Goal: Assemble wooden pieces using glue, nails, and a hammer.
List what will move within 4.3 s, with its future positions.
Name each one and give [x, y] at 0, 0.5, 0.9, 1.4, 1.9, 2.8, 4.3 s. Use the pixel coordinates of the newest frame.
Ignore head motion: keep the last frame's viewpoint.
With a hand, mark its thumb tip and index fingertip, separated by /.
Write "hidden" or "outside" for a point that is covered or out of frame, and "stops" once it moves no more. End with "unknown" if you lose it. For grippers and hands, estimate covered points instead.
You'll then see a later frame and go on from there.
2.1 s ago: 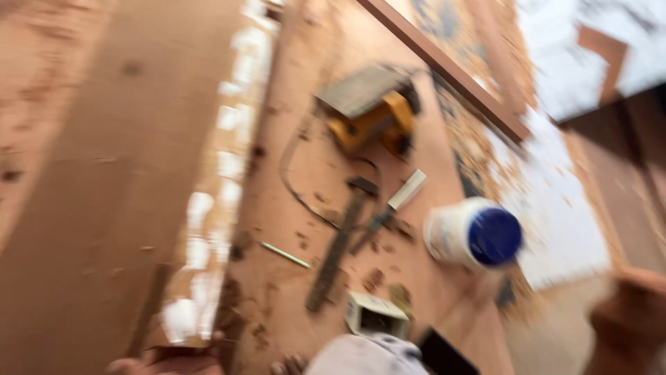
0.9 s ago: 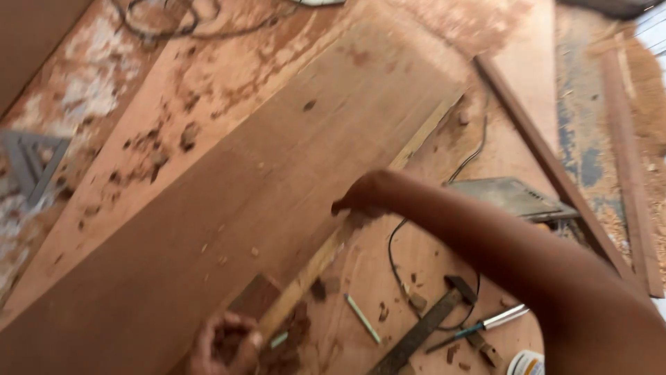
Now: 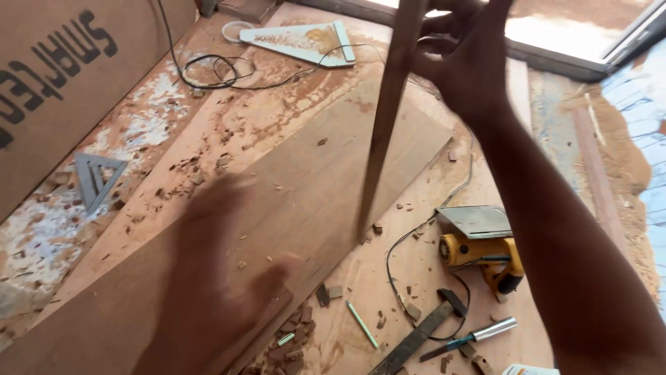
light wooden strip with notch: [395, 73] [378, 203] [379, 217] [364, 212] [369, 211] [370, 207] [372, 204]
left hand: [294, 263]/[247, 185] [315, 333]/[317, 305] [379, 310]/[366, 307] [377, 281]/[336, 247] [381, 279]/[341, 241] [385, 276]/[344, 240] [389, 273]/[347, 234]
right hand: [400, 60]/outside [415, 137]/[439, 132] [393, 156]/[400, 160] [406, 308]/[398, 288] [375, 360]/[361, 331] outside/[348, 348] outside/[350, 339]

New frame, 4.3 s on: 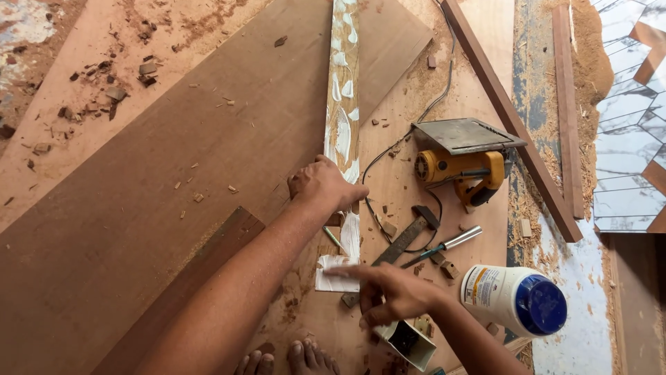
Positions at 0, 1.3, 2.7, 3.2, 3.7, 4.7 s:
light wooden strip with notch: [343, 120] [412, 100] hidden hidden [383, 142] [413, 119]
left hand: [364, 197]/[315, 157] [411, 84]/[406, 119] unknown
right hand: [365, 320]/[326, 269] [415, 226]/[509, 182] [464, 350]/[493, 318] outside outside [408, 239]/[519, 212]

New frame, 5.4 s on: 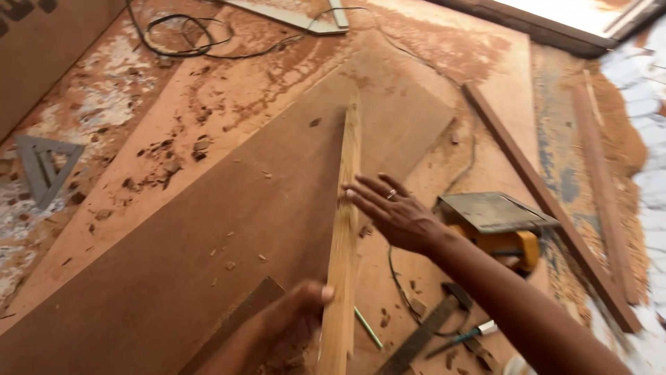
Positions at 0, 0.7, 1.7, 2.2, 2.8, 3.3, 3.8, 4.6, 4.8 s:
light wooden strip with notch: [343, 234] [315, 225] [347, 198] [360, 186] [374, 182] [365, 189] [364, 188] [368, 179] [366, 173]
left hand: [326, 292]/[347, 310] [271, 282]/[265, 238] [314, 198]/[312, 163] [318, 219]/[331, 191] [303, 236]/[314, 208] [297, 248]/[310, 217] [296, 253]/[309, 220] [292, 251]/[306, 214] [291, 255]/[304, 220]
right hand: [377, 217]/[349, 190] [341, 195]/[305, 185] unknown

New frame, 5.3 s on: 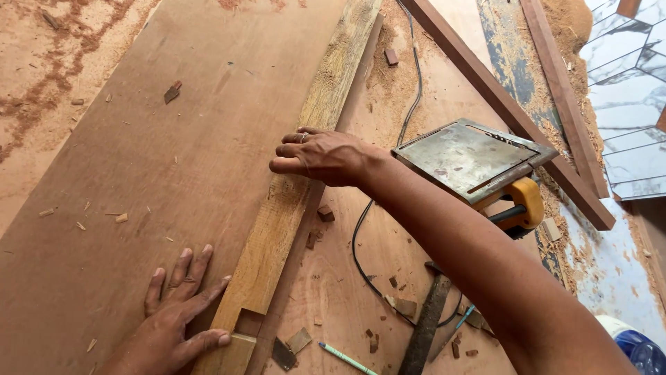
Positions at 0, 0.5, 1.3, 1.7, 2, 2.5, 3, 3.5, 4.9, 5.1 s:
light wooden strip with notch: [291, 177] [297, 179] [295, 171] [310, 187] stops
left hand: [227, 338]/[229, 275] [225, 337]/[226, 276] [221, 339]/[223, 272] [229, 346]/[228, 283] [226, 350]/[224, 286] [222, 330]/[215, 263] [221, 330]/[215, 257] [237, 309]/[234, 251] outside outside
right hand: [295, 161]/[274, 163] [298, 158]/[275, 163] [302, 158]/[251, 163] [339, 155]/[295, 124] [373, 276]/[359, 247] outside/[422, 361] outside outside outside outside

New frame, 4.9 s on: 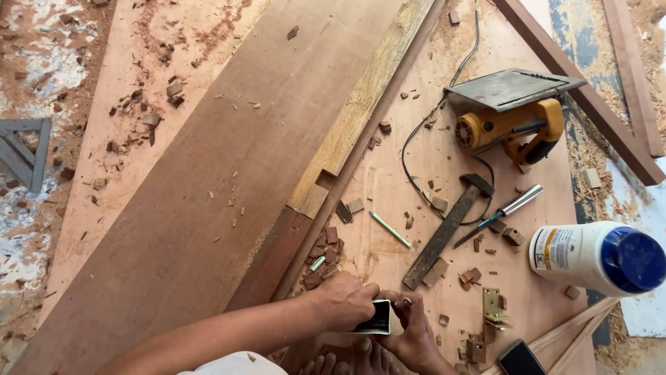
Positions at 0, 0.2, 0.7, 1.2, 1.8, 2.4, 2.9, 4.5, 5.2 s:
small white cardboard nail box: [370, 317] [379, 324] [404, 322] [404, 322] [404, 322] [404, 322] [404, 322] hidden hidden
hammer with dark handle: [445, 231] [445, 231] [445, 231] [445, 225] [473, 224] [365, 181] [475, 238] [422, 234] [390, 193]
left hand: [363, 317]/[361, 305] [383, 322]/[388, 314] [264, 343]/[268, 351] [262, 351]/[267, 351] [307, 163]/[310, 159] [310, 160]/[314, 157] [402, 319]/[413, 312] unknown
right hand: [372, 332]/[394, 300] [377, 337]/[399, 306] [462, 273]/[469, 258] [416, 246]/[436, 230] [469, 274]/[475, 264] [379, 222]/[385, 216] [493, 285]/[505, 278] [434, 281]/[440, 280] [389, 234]/[395, 232]

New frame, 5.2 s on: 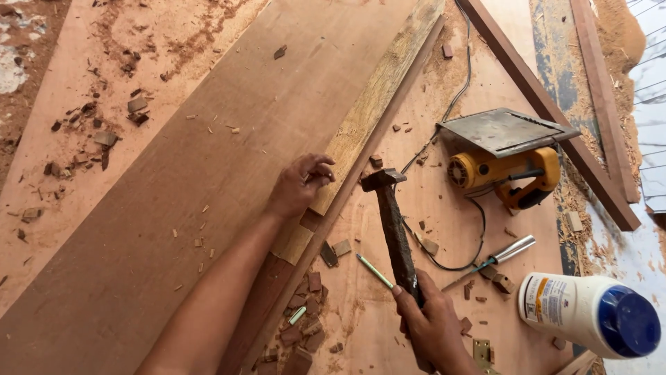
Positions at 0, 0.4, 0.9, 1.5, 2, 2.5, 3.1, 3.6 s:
hammer with dark handle: [398, 240] [374, 215] [362, 223] [386, 206] [381, 224] [370, 225] stops
left hand: [328, 177]/[331, 166] [325, 178]/[324, 156] [325, 182]/[325, 148] [322, 183]/[323, 153] [319, 193]/[315, 154] [320, 209]/[301, 167] stops
right hand: [396, 288]/[400, 283] [378, 267]/[386, 252] [370, 272]/[378, 258] [384, 266]/[393, 258] [384, 274]/[393, 262] [377, 269]/[387, 256] [379, 273]/[389, 264] [374, 266]/[385, 263]

